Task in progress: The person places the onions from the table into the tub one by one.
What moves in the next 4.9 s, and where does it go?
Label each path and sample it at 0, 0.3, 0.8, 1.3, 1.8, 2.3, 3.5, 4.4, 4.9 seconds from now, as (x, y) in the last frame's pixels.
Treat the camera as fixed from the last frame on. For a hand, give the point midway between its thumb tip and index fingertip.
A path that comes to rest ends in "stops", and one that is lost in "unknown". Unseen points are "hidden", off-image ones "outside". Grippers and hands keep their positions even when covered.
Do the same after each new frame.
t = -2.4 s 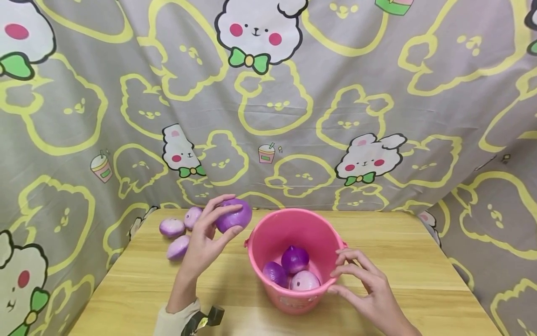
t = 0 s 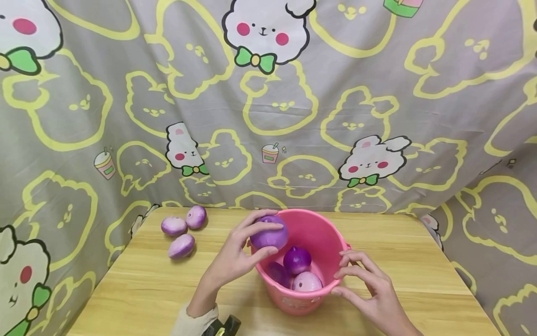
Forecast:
purple onion: (269, 233) (287, 275) stops
left hand: (280, 241) (281, 242) (268, 232) (247, 223) (227, 219) (215, 217) (195, 224) (189, 230) (187, 231)

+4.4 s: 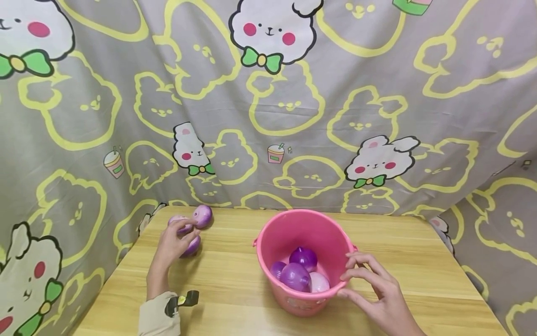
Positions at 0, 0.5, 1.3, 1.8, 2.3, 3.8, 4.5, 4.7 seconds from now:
purple and white onion: (191, 245) (191, 245) (188, 244) (188, 243) (184, 245) (185, 231) (188, 228) (186, 226)
left hand: (195, 229) (193, 230) (194, 239) (195, 240) (193, 240) (195, 227) (197, 222) (197, 221)

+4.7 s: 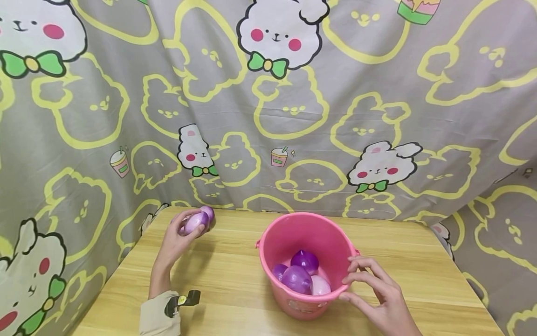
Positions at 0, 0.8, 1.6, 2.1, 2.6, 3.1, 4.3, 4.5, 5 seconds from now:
purple and white onion: (196, 224) (199, 218) (199, 212) (200, 210) (201, 209) (200, 209) (209, 207) (211, 207) (214, 207)
left hand: (200, 221) (200, 214) (200, 210) (200, 209) (202, 208) (201, 207) (210, 208) (212, 209) (216, 209)

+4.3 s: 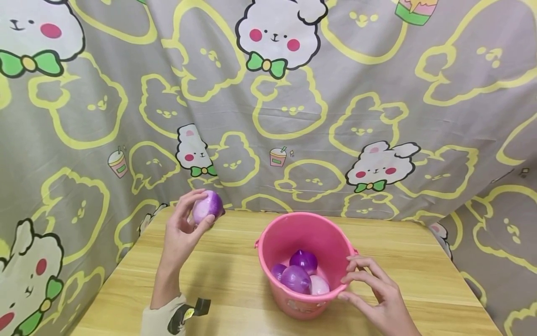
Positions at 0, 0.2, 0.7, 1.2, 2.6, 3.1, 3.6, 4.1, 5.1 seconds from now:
purple and white onion: (208, 207) (210, 207) (213, 207) (218, 208) (233, 212) (238, 214) (246, 217) (253, 220) (266, 227)
left hand: (208, 208) (210, 209) (214, 209) (220, 211) (235, 216) (241, 219) (248, 222) (256, 226) (270, 232)

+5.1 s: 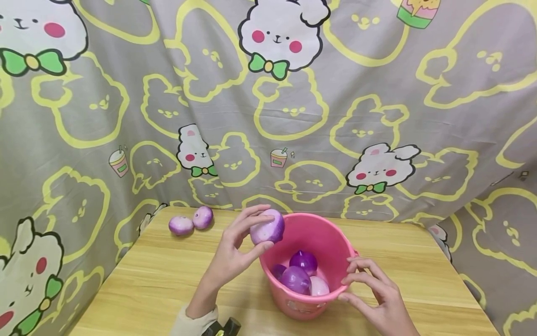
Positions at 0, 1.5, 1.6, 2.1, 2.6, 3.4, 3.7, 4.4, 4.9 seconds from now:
purple and white onion: (267, 228) (284, 250) (320, 264) stops
left hand: (272, 232) (287, 240) (286, 239) (283, 238) (273, 232) (254, 225) (247, 222) (229, 214) (218, 210)

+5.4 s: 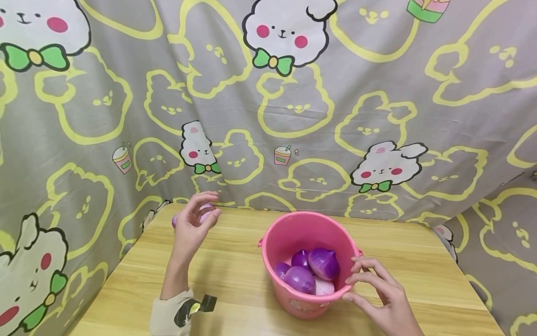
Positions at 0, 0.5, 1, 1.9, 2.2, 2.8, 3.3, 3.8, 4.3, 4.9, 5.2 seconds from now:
purple and white onion: (177, 221) (177, 221) (177, 221) (177, 221) (177, 221) (177, 221) (177, 221) (177, 221) (191, 224) stops
left hand: (216, 208) (210, 205) (207, 205) (192, 207) (187, 210) (177, 214) (175, 217) (181, 220) (186, 224) stops

